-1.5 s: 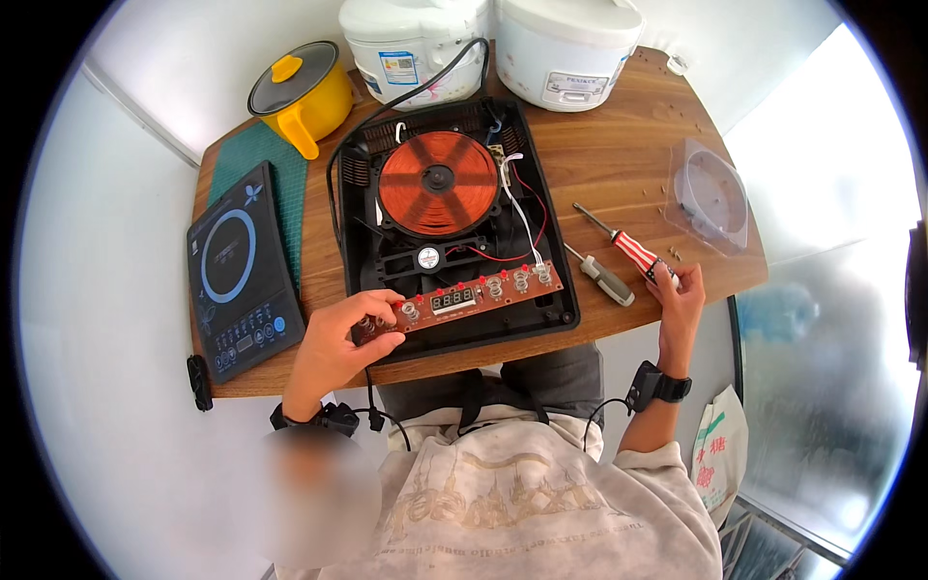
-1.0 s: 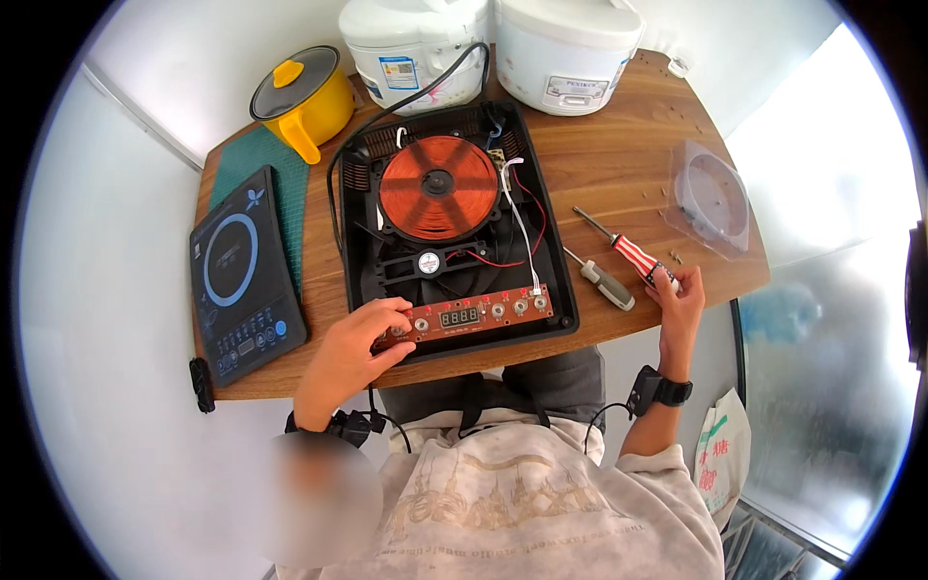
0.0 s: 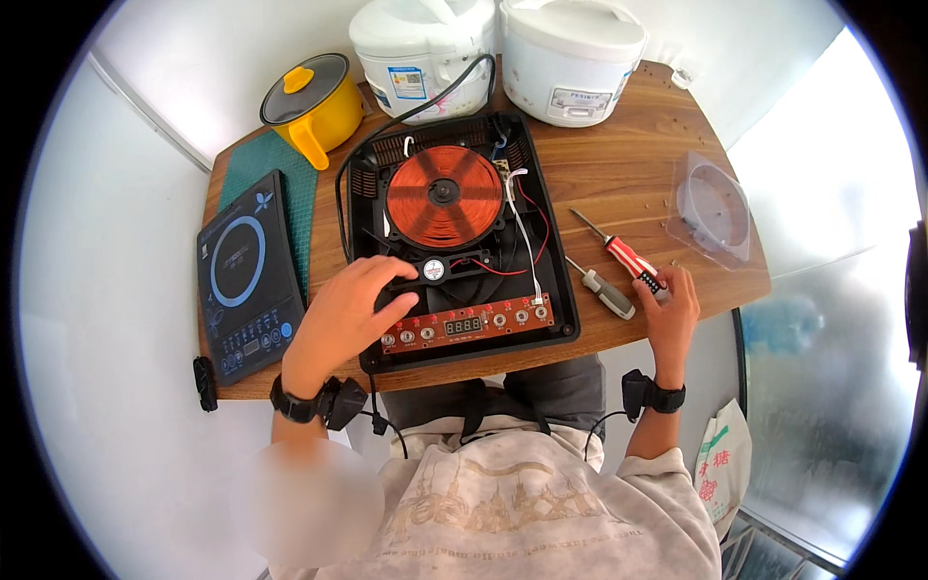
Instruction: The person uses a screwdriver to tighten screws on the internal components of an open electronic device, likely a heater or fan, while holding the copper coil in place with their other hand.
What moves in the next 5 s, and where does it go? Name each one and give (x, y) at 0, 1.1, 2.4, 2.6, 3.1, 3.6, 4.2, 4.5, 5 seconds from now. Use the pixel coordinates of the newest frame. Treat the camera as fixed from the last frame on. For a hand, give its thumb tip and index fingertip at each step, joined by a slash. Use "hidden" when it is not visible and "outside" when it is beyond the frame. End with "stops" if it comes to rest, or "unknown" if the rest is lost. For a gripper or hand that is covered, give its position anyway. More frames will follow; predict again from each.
grey-handled screwdriver: (600, 289) (632, 280) (565, 282) (544, 264) (542, 241) (535, 234) (494, 233) (484, 235) (491, 241)
left hand: (410, 302)/(407, 276) (434, 285)/(430, 259) stops
right hand: (643, 283)/(660, 279) (651, 301)/(665, 284) (587, 302)/(577, 276) (555, 271)/(559, 246) (549, 221)/(583, 208) (542, 236)/(568, 204) (491, 223)/(493, 183) (486, 240)/(468, 191) (494, 254)/(482, 207)

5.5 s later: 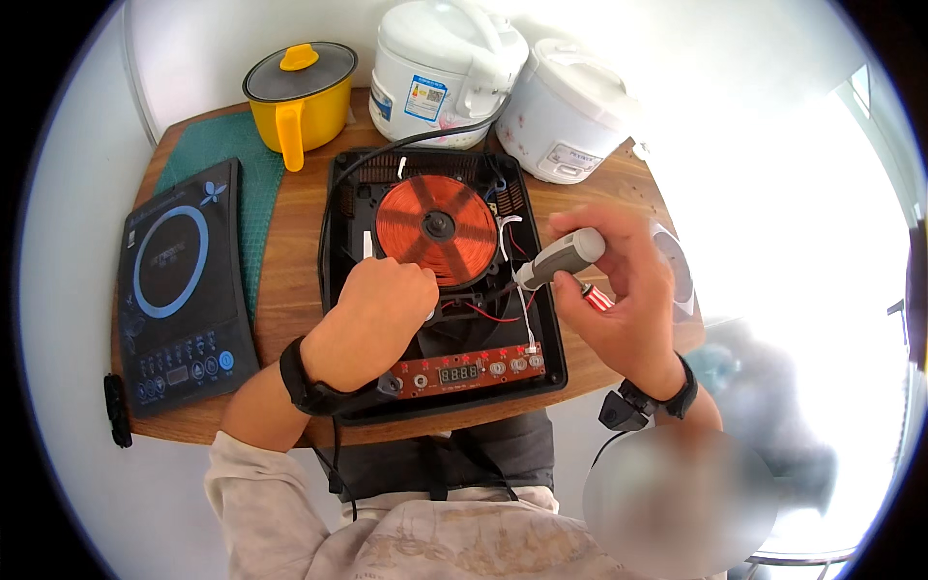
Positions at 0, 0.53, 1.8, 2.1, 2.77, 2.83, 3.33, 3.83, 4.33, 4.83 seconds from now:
grey-handled screwdriver: (532, 274) (525, 271) (562, 295) (553, 291) (529, 275) (528, 275) (545, 279) (552, 291) (551, 286) (544, 276)
right hand: (536, 279)/(562, 209) (546, 270)/(548, 214) (570, 295)/(608, 268) (566, 291)/(598, 246) (526, 286)/(536, 231) (527, 285)/(538, 233) (551, 289)/(571, 239) (559, 299)/(586, 260) (561, 298)/(582, 246) (548, 275)/(573, 225)

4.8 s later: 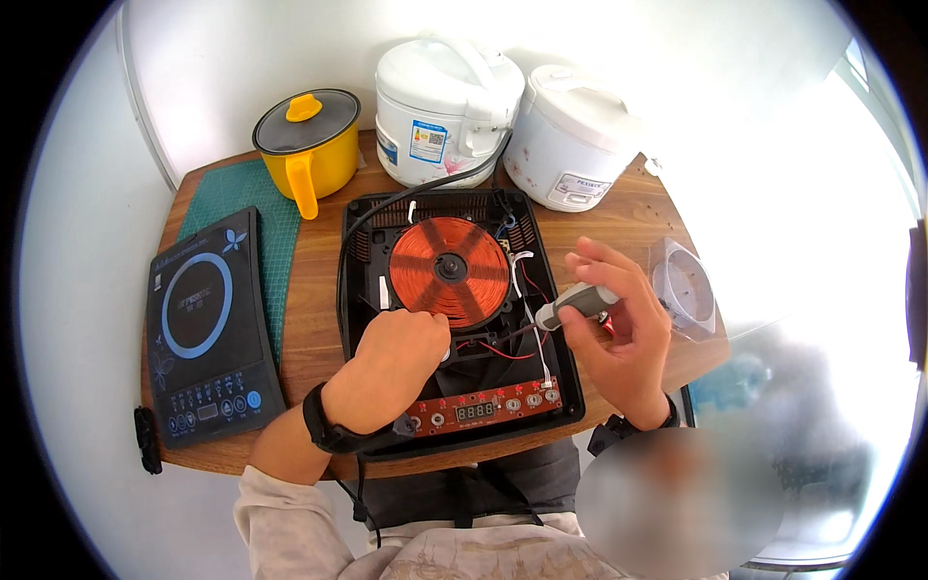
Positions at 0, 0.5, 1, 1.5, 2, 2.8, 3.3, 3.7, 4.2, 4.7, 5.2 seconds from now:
grey-handled screwdriver: (551, 316) (533, 309) (565, 326) (589, 327) (565, 279) (567, 290) (566, 320) (563, 319) (562, 318) (564, 287) (564, 291)
left hand: (419, 367)/(426, 338) (419, 368)/(424, 338) (415, 371)/(421, 337) (414, 372)/(413, 344) (410, 378)/(405, 354) (401, 381)/(401, 355) stops
right hand: (557, 314)/(576, 264) (532, 319)/(562, 252) (568, 333)/(608, 273) (593, 330)/(638, 280) (569, 261)/(597, 199) (574, 270)/(614, 214) (550, 343)/(635, 260) (559, 349)/(643, 267) (555, 349)/(613, 276) (569, 275)/(616, 216) (571, 284)/(608, 216)

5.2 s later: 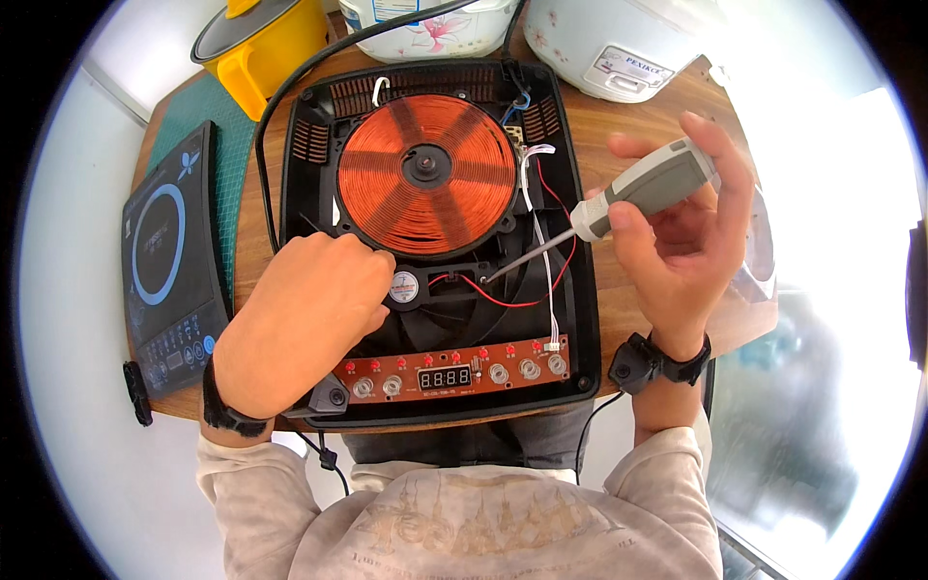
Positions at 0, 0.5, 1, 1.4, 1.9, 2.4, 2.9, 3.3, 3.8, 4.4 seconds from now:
grey-handled screwdriver: (596, 217) (601, 223) (626, 221) (619, 224) (607, 234) (607, 245) (607, 252) (607, 268) (603, 254) (591, 248)
right hand: (609, 209)/(681, 110) (613, 207)/(686, 115) (640, 191)/(710, 118) (631, 197)/(700, 121) (615, 215)/(690, 137) (620, 239)/(700, 169) (627, 256)/(708, 187) (607, 316)/(708, 223) (587, 317)/(756, 166) (585, 274)/(699, 162)

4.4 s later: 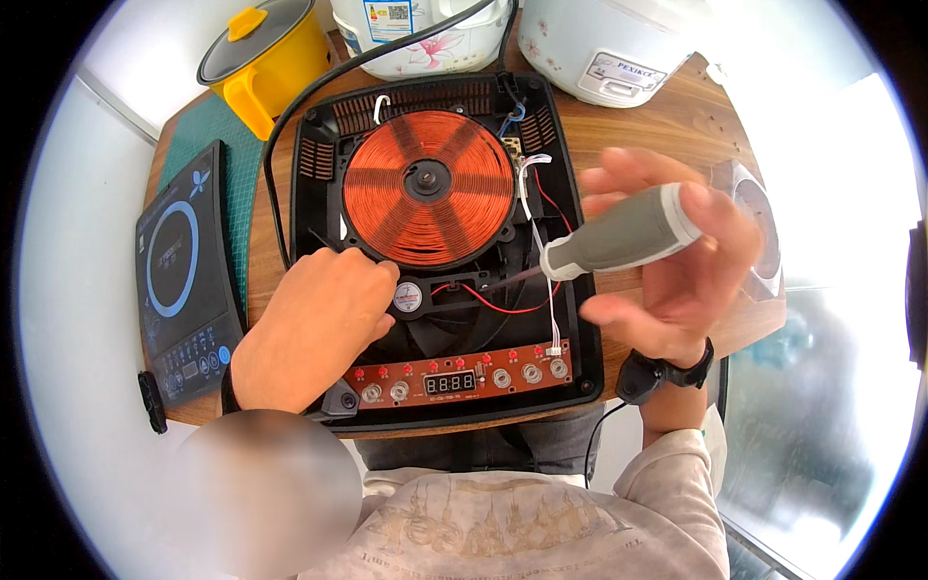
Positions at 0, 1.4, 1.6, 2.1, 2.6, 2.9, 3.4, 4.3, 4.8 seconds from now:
grey-handled screwdriver: (577, 254) (596, 235) (588, 245) (584, 248) (582, 259) (584, 257) (584, 258) (628, 221) (645, 211)
right hand: (577, 280)/(676, 164) (583, 248)/(723, 149) (571, 256)/(704, 155) (568, 265)/(687, 161) (560, 299)/(685, 163) (579, 274)/(679, 156) (594, 277)/(683, 155) (632, 211)/(699, 122) (639, 199)/(713, 120)

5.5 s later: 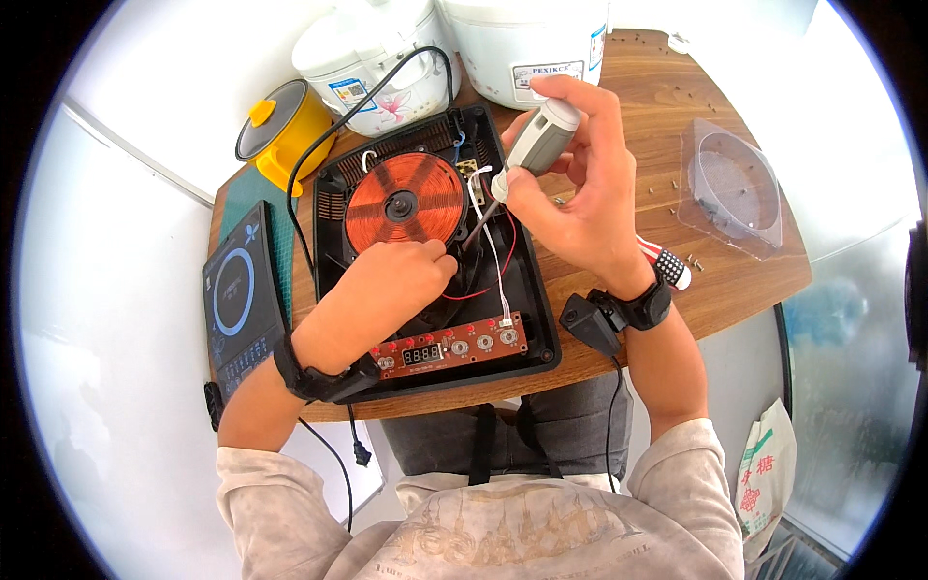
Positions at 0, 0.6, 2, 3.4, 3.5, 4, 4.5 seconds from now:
grey-handled screwdriver: (510, 180) (512, 177) (573, 218) (675, 208) (674, 207) (658, 215) (661, 227)
left hand: (438, 283)/(433, 277) (441, 285)/(436, 276) (419, 327)/(419, 317) (390, 398)/(399, 390) (386, 395)/(395, 387) (328, 298)/(336, 287) (373, 235)/(385, 200)
right hand: (511, 171)/(534, 84) (512, 169)/(536, 84) (533, 226)/(527, 209) (668, 214)/(680, 212) (667, 215)/(678, 213) (645, 228)/(646, 196) (620, 226)/(631, 218)

